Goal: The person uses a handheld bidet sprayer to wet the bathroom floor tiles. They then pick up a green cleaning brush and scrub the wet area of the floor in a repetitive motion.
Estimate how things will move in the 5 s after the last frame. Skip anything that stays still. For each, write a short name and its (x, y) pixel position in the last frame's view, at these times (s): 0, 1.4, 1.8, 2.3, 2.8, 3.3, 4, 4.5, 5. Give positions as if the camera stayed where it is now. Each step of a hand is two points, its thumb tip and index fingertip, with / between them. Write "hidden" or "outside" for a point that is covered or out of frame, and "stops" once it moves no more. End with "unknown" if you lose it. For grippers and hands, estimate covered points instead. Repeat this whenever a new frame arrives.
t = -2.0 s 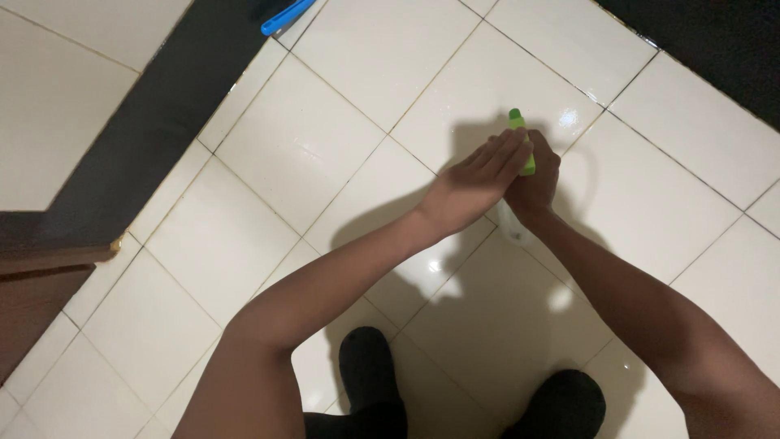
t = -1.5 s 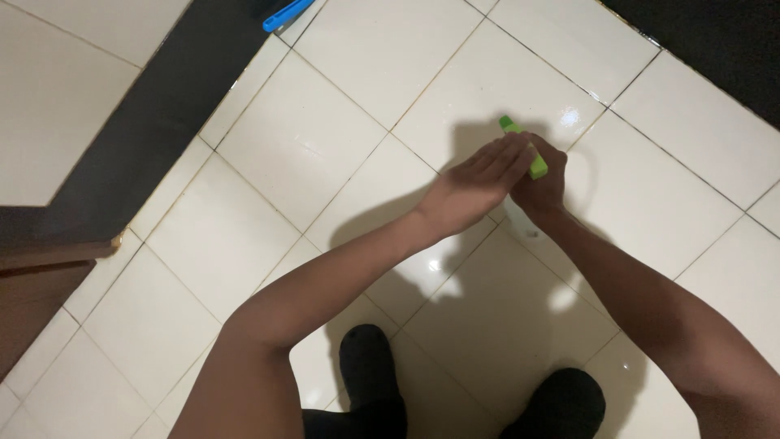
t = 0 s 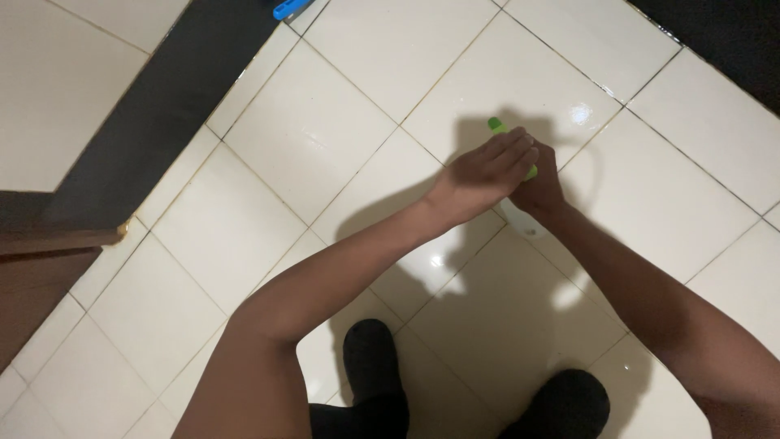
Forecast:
clear spray bottle with green nozzle: (519, 183) (501, 186) (504, 190) (508, 190) (511, 189) (511, 187) stops
left hand: (504, 171)/(529, 149) (496, 180)/(494, 142) (485, 174)/(494, 141) (490, 176)/(500, 140) (489, 163)/(503, 142) (490, 163)/(505, 139) (492, 163)/(508, 142) (494, 161)/(509, 141) (499, 160)/(523, 130)
right hand: (494, 159)/(502, 153) (471, 164)/(480, 152) (472, 163)/(477, 144) (481, 168)/(489, 165) (485, 166)/(491, 166) (484, 163)/(492, 163) (483, 158)/(490, 156) (484, 155)/(491, 154) (487, 151)/(495, 141)

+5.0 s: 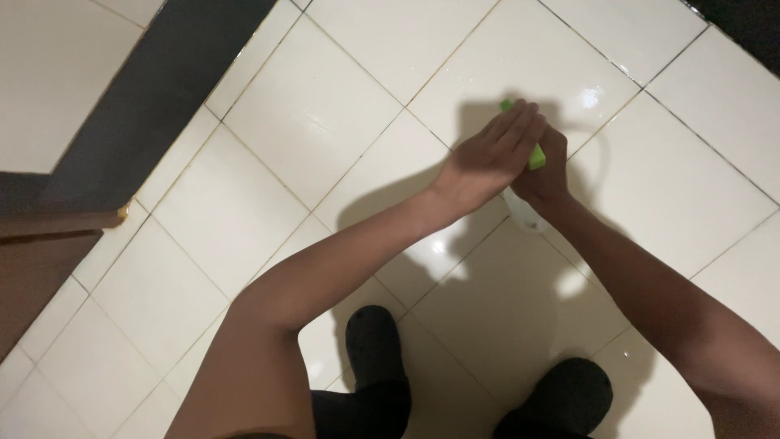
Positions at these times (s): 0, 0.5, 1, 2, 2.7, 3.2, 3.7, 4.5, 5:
clear spray bottle with green nozzle: (524, 173) (526, 173) (528, 173) (525, 163) (515, 157) (516, 159) (517, 165) (517, 168) (505, 157)
left hand: (510, 150)/(536, 119) (507, 153)/(528, 114) (510, 160)/(531, 117) (536, 173)/(537, 123) (502, 148)/(509, 100) (505, 146)/(508, 100) (505, 150)/(512, 105) (507, 161)/(509, 120) (514, 162)/(511, 110)
right hand: (497, 140)/(505, 130) (497, 144)/(509, 134) (506, 137)/(510, 135) (498, 136)/(510, 109) (500, 152)/(502, 120) (497, 150)/(498, 113) (499, 154)/(510, 119) (500, 160)/(497, 117) (497, 155)/(492, 105)

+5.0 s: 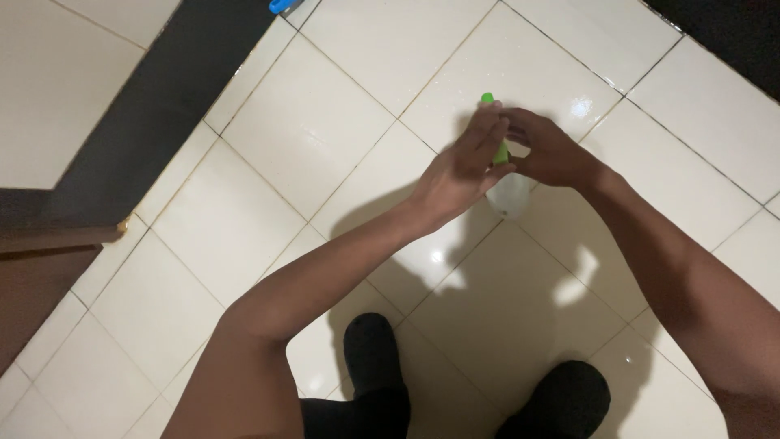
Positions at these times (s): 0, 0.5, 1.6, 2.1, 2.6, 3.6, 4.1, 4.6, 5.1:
clear spray bottle with green nozzle: (502, 165) (500, 169) (503, 167) (504, 168) (507, 170) (502, 151) (425, 180) (411, 187) (399, 235)
left hand: (511, 170)/(507, 119) (505, 167)/(499, 121) (512, 166)/(515, 123) (513, 167)/(516, 123) (513, 167)/(517, 127) (513, 167)/(508, 113) (442, 191)/(417, 158) (415, 198)/(383, 169) (388, 222)/(374, 197)
right hand: (495, 162)/(489, 114) (497, 163)/(493, 140) (495, 169)/(489, 117) (495, 167)/(490, 117) (504, 163)/(495, 133) (493, 170)/(492, 109) (425, 189)/(404, 146) (408, 191)/(383, 150) (389, 227)/(378, 208)

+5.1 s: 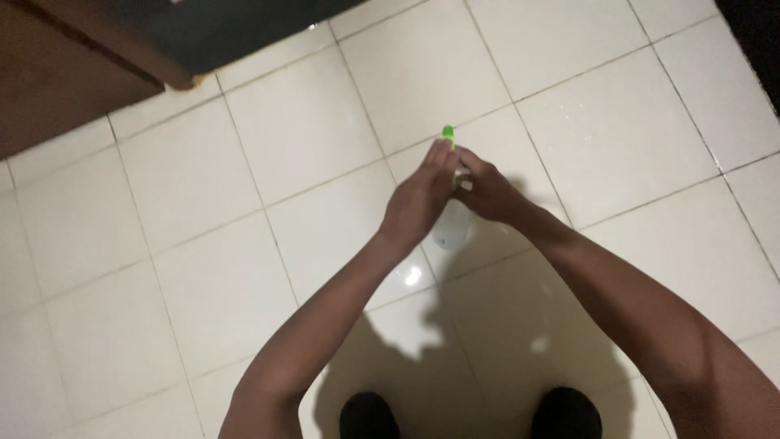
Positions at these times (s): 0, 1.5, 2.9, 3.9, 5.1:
clear spray bottle with green nozzle: (451, 198) (449, 215) (441, 210) (445, 212) (450, 205)
left hand: (449, 180)/(456, 148) (449, 186)/(456, 163) (434, 194)/(438, 162) (441, 193)/(449, 163) (443, 192)/(461, 162)
right hand: (443, 187)/(443, 164) (449, 200)/(445, 181) (433, 205)/(429, 178) (442, 204)/(442, 184) (446, 203)/(454, 181)

